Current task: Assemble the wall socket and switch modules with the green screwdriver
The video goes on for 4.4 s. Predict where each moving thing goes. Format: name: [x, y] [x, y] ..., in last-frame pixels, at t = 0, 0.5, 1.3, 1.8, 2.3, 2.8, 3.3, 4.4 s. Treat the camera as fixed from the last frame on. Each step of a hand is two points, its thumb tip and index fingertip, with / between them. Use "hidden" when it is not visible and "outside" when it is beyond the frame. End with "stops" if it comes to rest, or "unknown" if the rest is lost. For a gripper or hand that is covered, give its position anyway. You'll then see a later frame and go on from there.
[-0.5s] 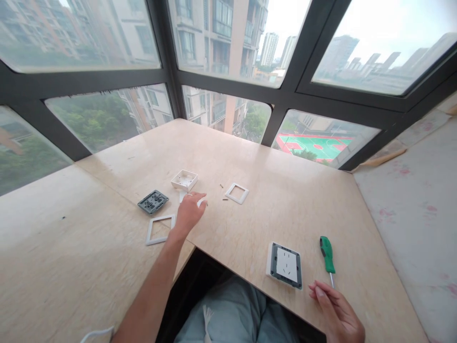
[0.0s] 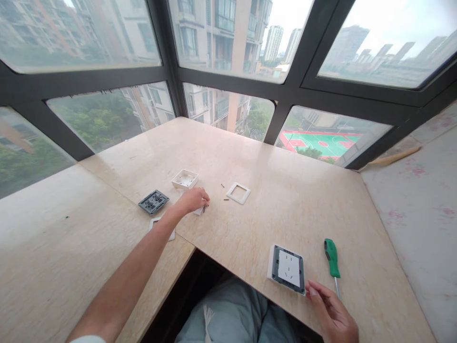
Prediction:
small metal screw: [206, 202] hidden hidden [287, 269] [309, 282] [315, 285] [330, 285] [303, 268]
left hand: [206, 203]/[209, 204] [208, 200]/[207, 205] [278, 241]/[273, 245] [287, 257]/[280, 262] [312, 274]/[300, 262] [320, 280]/[314, 274] [293, 267]/[291, 257] [291, 288]/[291, 242]
right hand: [311, 290]/[309, 285] [309, 288]/[307, 284] [317, 290]/[310, 285] [327, 301]/[323, 295] [318, 295]/[318, 283] [322, 294]/[322, 283] [339, 298]/[339, 287] [311, 270]/[301, 268]

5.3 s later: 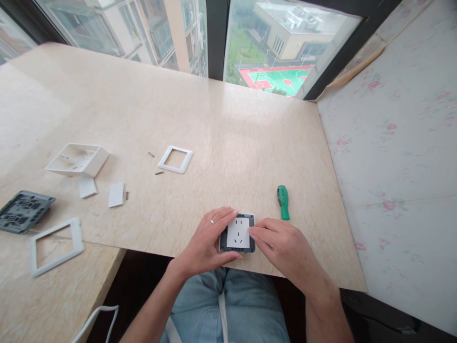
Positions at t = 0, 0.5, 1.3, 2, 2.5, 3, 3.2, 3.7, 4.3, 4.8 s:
small metal screw: [159, 172] [159, 172] [159, 172] [159, 172] [159, 172] [159, 172] [159, 172] [159, 172] [172, 192] [190, 220]
left hand: [242, 258]/[239, 212] [242, 260]/[239, 212] [243, 259]/[240, 212] [243, 260]/[239, 212] [243, 263]/[238, 210] [243, 269]/[235, 207] [242, 267]/[233, 208] [155, 181]/[157, 171] [161, 186]/[157, 188] [185, 228]/[190, 211]
right hand: [253, 233]/[250, 241] [255, 233]/[249, 237] [254, 233]/[250, 237] [255, 233]/[249, 236] [252, 250]/[256, 221] [243, 253]/[253, 213] [243, 251]/[253, 213] [243, 247]/[253, 214] unknown

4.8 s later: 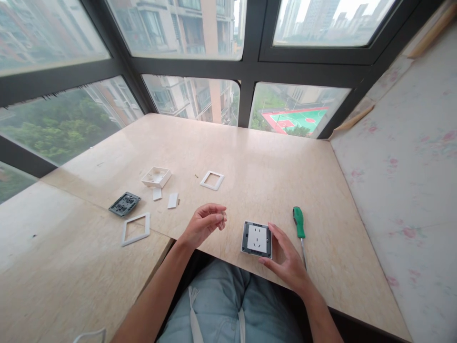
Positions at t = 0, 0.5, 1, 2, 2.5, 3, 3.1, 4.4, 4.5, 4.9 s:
green-handled screwdriver: [300, 229] [300, 229] [300, 229] [300, 229] [300, 229] [300, 229] [300, 229] [308, 235] [310, 242] [290, 252]
small metal screw: [224, 215] [248, 232] stops
left hand: [222, 216]/[225, 208] [241, 232]/[251, 232] [244, 232]/[250, 233] [246, 242]/[252, 230] [250, 255]/[251, 221] [251, 255]/[250, 221] [251, 255]/[250, 221] [250, 257]/[247, 217] [249, 257]/[247, 217] [252, 261]/[253, 220]

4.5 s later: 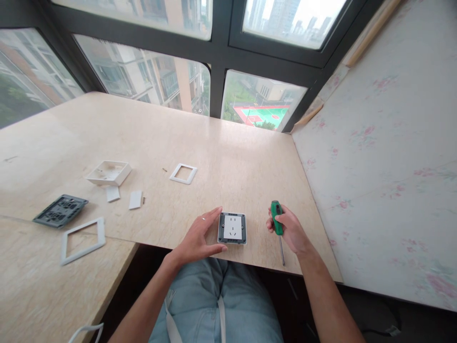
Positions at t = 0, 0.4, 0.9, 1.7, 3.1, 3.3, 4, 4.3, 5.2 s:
green-handled screwdriver: [278, 224] [262, 235] [256, 231] stops
right hand: [273, 216]/[269, 214] [245, 241]/[249, 217] [240, 243]/[241, 212] stops

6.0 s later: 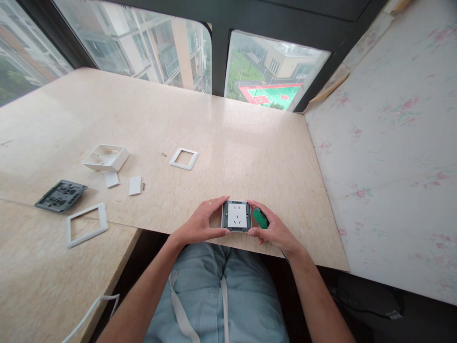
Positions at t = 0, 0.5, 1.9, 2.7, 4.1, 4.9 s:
green-handled screwdriver: [262, 221] [262, 222] [263, 223] [265, 219] [281, 201] [277, 198]
left hand: [229, 232]/[230, 197] [227, 235]/[230, 197] [227, 234]/[230, 198] [240, 217]/[238, 195] [239, 217]/[241, 203] [239, 217]/[241, 203]
right hand: [247, 231]/[247, 202] [247, 234]/[246, 202] [248, 237]/[248, 200] [253, 220]/[251, 199] [294, 204]/[295, 177] [286, 201]/[291, 177]

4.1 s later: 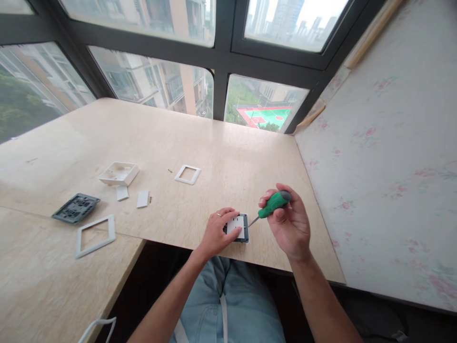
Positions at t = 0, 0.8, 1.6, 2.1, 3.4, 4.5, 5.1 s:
green-handled screwdriver: [270, 208] [267, 206] [253, 209] [259, 216] [261, 217] [263, 214] [259, 214]
right hand: [279, 210]/[280, 188] [275, 208]/[278, 189] [259, 216]/[250, 196] [250, 209]/[275, 215] [250, 216]/[251, 211] [255, 215]/[259, 206] [263, 213]/[253, 197]

